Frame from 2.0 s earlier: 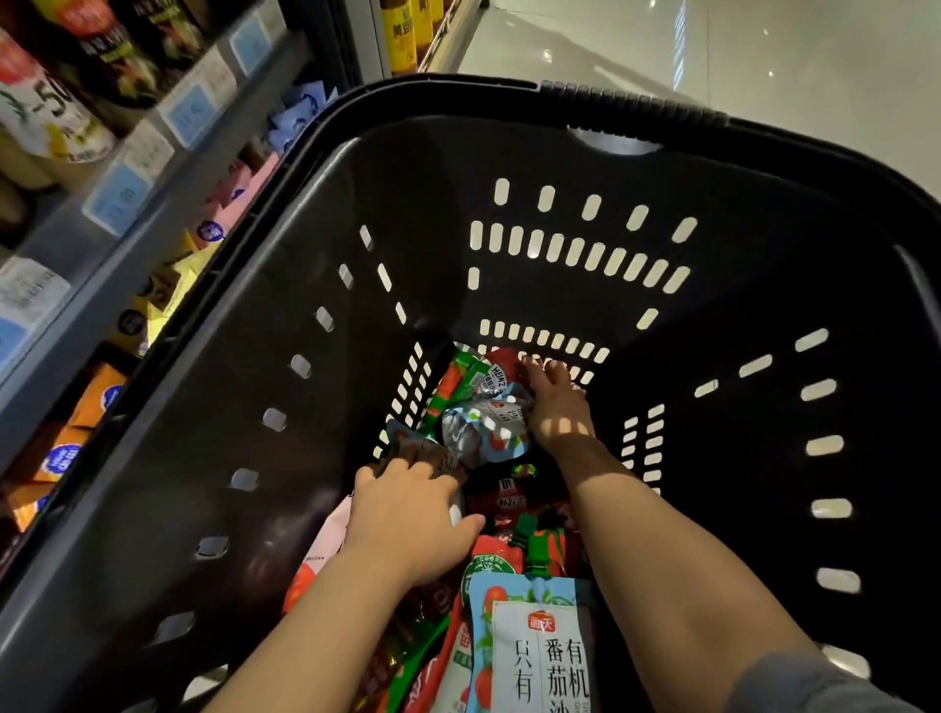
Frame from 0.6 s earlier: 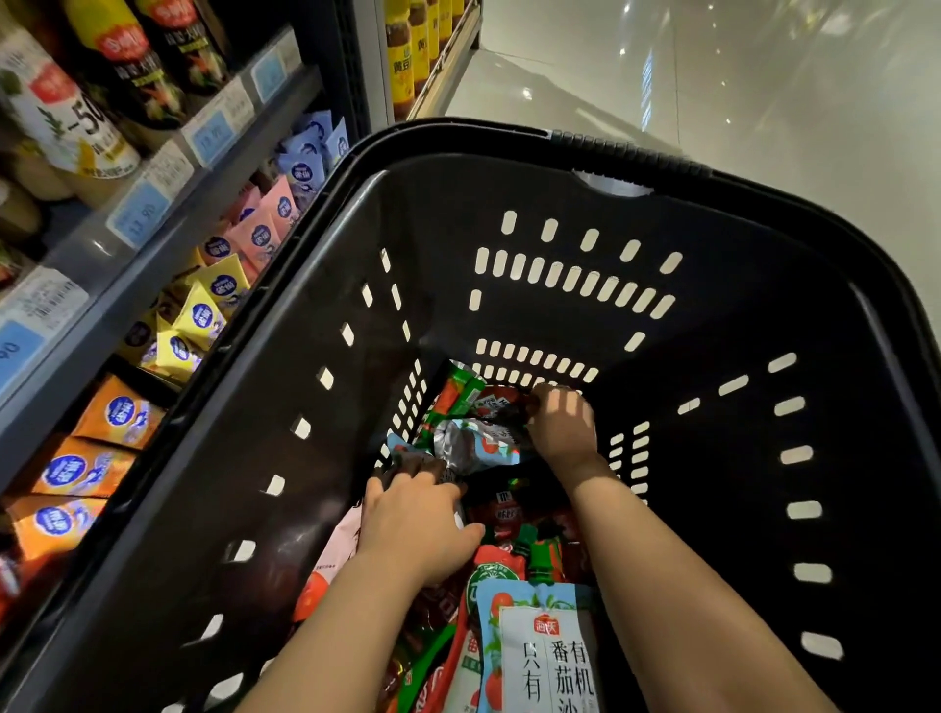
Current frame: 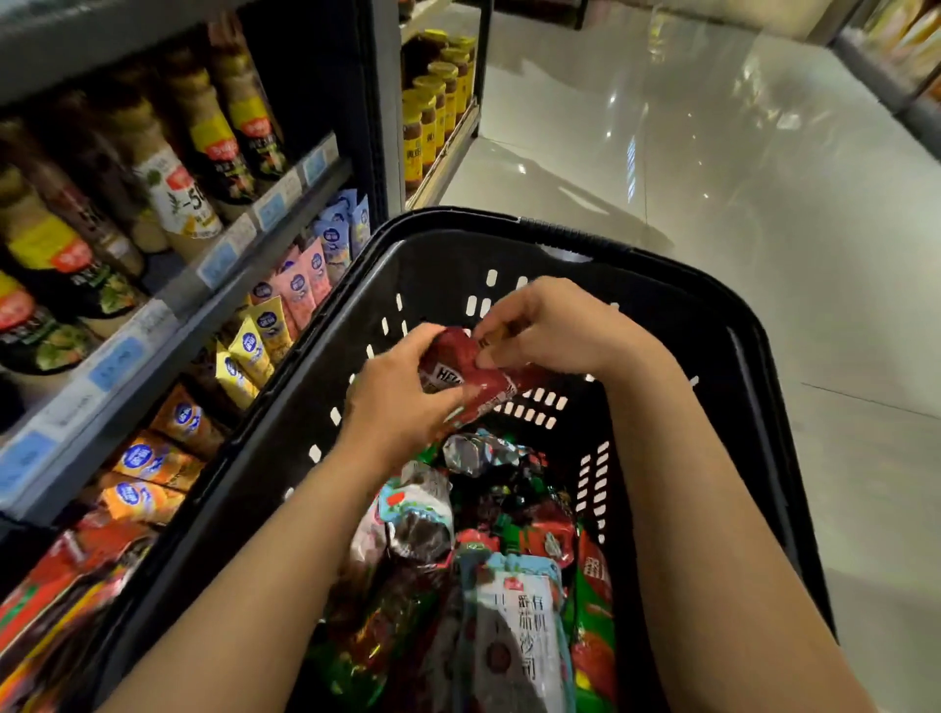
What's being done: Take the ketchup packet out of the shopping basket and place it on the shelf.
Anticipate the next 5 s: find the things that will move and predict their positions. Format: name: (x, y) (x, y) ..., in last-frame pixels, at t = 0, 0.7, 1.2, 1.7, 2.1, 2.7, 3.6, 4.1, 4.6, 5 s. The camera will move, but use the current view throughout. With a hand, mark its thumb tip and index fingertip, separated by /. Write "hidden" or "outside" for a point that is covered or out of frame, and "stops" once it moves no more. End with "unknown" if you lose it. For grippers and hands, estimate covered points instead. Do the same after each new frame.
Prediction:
red Heinz ketchup pouch: (445, 376) (407, 437) (402, 433) (416, 434) (405, 439) (401, 436) (388, 407) (390, 416) outside hidden
red Heinz ketchup pouch: (490, 385) (455, 404) (450, 397) (463, 393) (462, 403) (450, 402) (441, 370) (457, 379) (137, 356) hidden
left hand: (501, 390)/(478, 346) (439, 416)/(434, 404) (436, 408)/(430, 392) (449, 402)/(445, 388) (445, 413)/(443, 395) (433, 409)/(427, 392) (425, 378)/(420, 361) (434, 391)/(424, 361) outside unknown
right hand: (479, 363)/(470, 349) (538, 363)/(525, 351) (516, 468)/(533, 466) (545, 466)/(547, 482) (509, 462)/(521, 451) (506, 470)/(541, 454) (541, 467)/(535, 459) (469, 353)/(448, 322) (21, 350)/outside unknown

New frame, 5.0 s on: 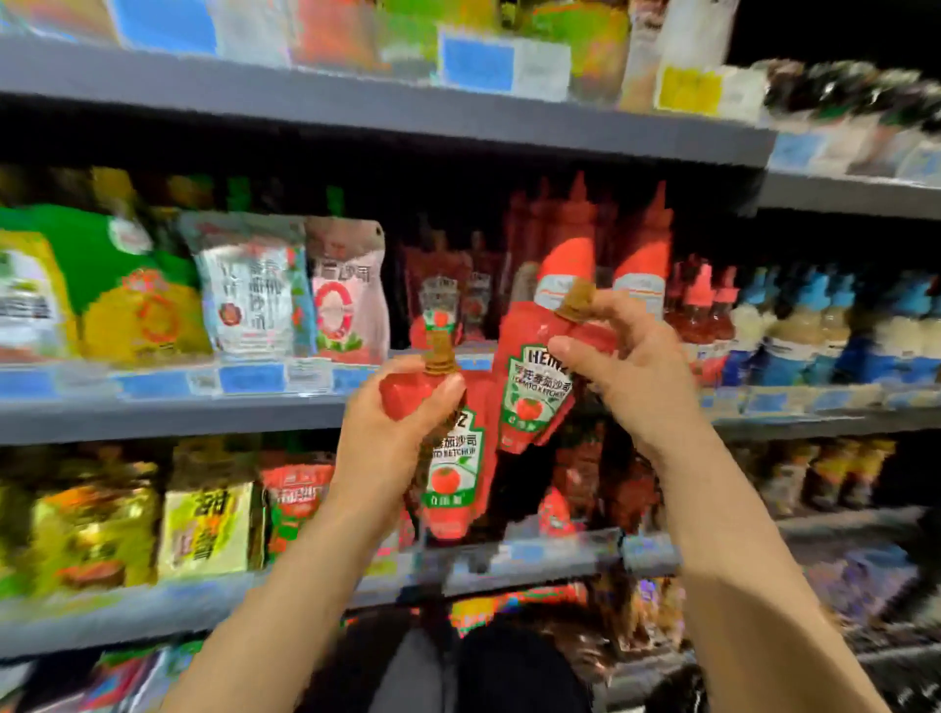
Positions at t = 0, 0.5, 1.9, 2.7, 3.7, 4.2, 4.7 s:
red Heinz ketchup pouch: (445, 448) (408, 302) (469, 311) (485, 308) (456, 291) stops
red Heinz ketchup pouch: (540, 376) (483, 310) hidden hidden hidden hidden hidden
blue and white organic ketchup pouch: (250, 291) (250, 291) (250, 291) (250, 291) (250, 291) (254, 279) (282, 286)
pink ketchup pouch: (347, 291) (347, 291) (347, 291) (347, 291) (371, 284) (393, 262) (393, 262)
left hand: (470, 385)/(451, 366) (422, 255)/(402, 229) (377, 340)/(370, 325) (388, 361)/(388, 334) (291, 326)/(282, 292) (276, 332)/(265, 305) (232, 341)/(224, 322)
right hand: (544, 350)/(564, 314) (478, 274)/(478, 243) (484, 285)/(469, 225) (496, 264)/(468, 243) (405, 224)/(388, 221) (267, 260)/(276, 223) (335, 260)/(315, 253)

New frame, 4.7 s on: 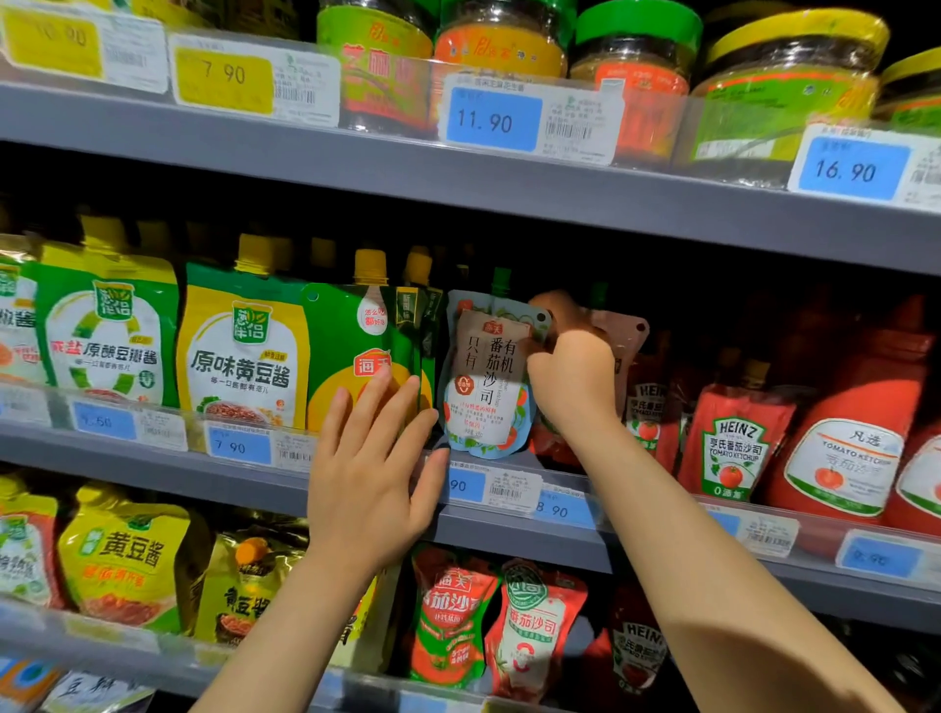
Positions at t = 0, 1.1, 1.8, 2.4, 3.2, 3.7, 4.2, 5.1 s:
blue and white organic ketchup pouch: (490, 376) (491, 366) (483, 357) (487, 357) (476, 340) (484, 333) (471, 338) (471, 338)
pink ketchup pouch: (610, 360) (610, 360) (584, 362) (576, 376) (559, 351) (557, 360) (552, 359) (539, 350)
left hand: (440, 438)/(427, 408) (460, 451)/(425, 404) (457, 451)/(419, 415) (482, 415)/(530, 341) (484, 376)/(522, 341) (508, 383)/(508, 349) (498, 419)/(485, 384) (502, 418)/(488, 379)
right hand: (548, 354)/(532, 346) (527, 459)/(478, 404) (559, 421)/(515, 393) (599, 443)/(551, 413) (572, 407)/(548, 390) (576, 298)/(586, 248) (567, 357)/(553, 301) (578, 314)/(556, 312)

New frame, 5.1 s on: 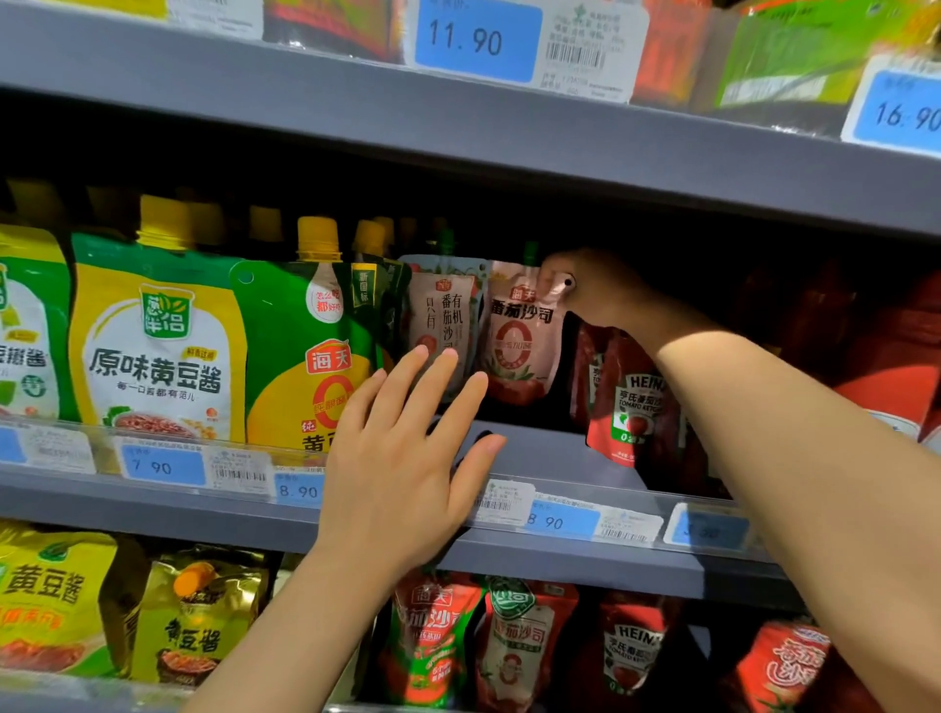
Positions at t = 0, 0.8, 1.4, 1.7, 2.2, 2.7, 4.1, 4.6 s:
pink ketchup pouch: (520, 335) (544, 330) stops
left hand: (487, 419)/(467, 372) (491, 430)/(472, 391) outside outside outside outside outside outside
right hand: (562, 295)/(539, 292) (598, 359)/(568, 330) outside unknown

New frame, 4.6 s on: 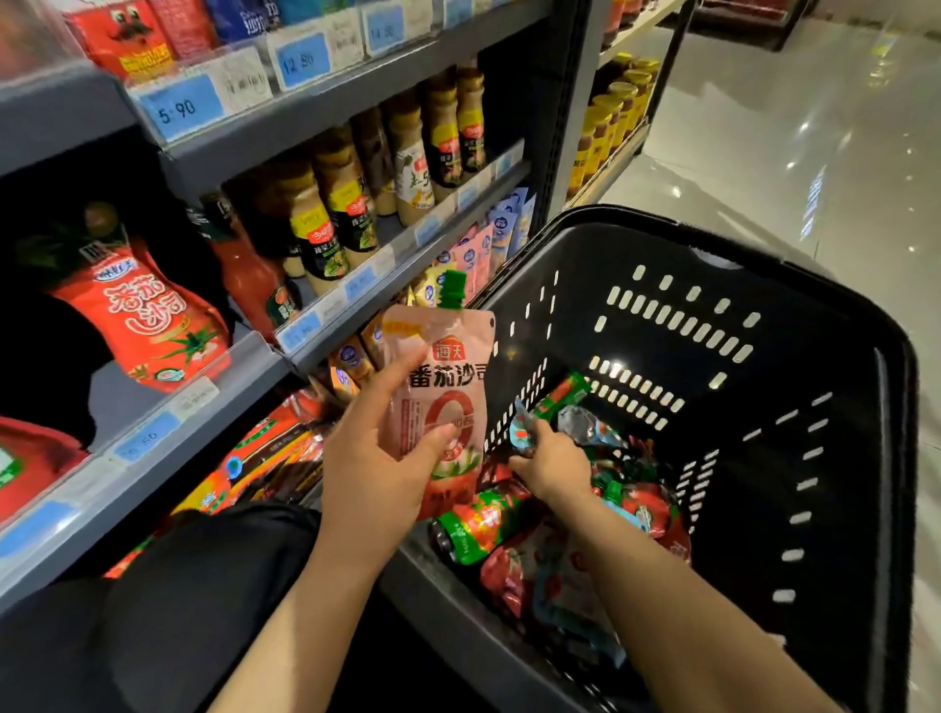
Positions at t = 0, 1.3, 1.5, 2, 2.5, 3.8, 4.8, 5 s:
pink ketchup pouch: (438, 404) (127, 412) outside hidden hidden hidden hidden hidden
blue and white organic ketchup pouch: (523, 434) (254, 458) outside hidden hidden hidden hidden hidden
left hand: (455, 426)/(434, 343) (248, 405)/(145, 334) outside unknown
right hand: (509, 457)/(531, 417) (261, 434)/(297, 269) outside unknown

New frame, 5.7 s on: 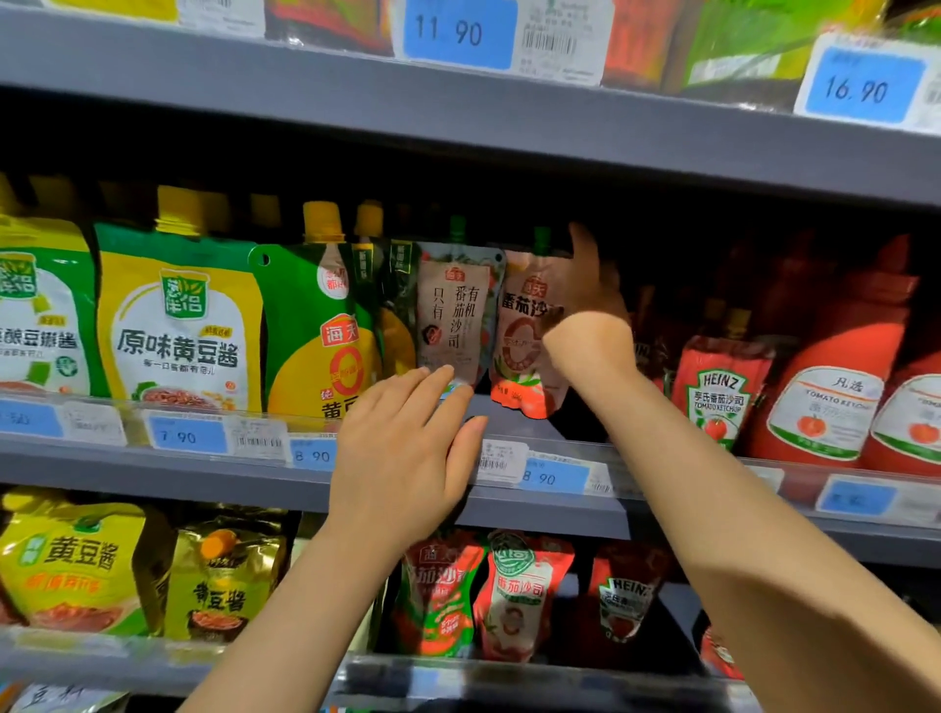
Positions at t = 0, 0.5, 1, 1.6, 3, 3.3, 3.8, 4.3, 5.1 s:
pink ketchup pouch: (529, 332) (540, 324) (549, 330) (564, 326) hidden hidden hidden hidden hidden
left hand: (473, 407)/(455, 393) (473, 410)/(455, 390) (485, 424)/(456, 394) (659, 413)/(620, 340) outside outside outside outside outside
right hand: (561, 328)/(580, 222) (554, 287)/(553, 249) (575, 288)/(580, 242) (758, 418)/(756, 327) outside outside outside outside outside

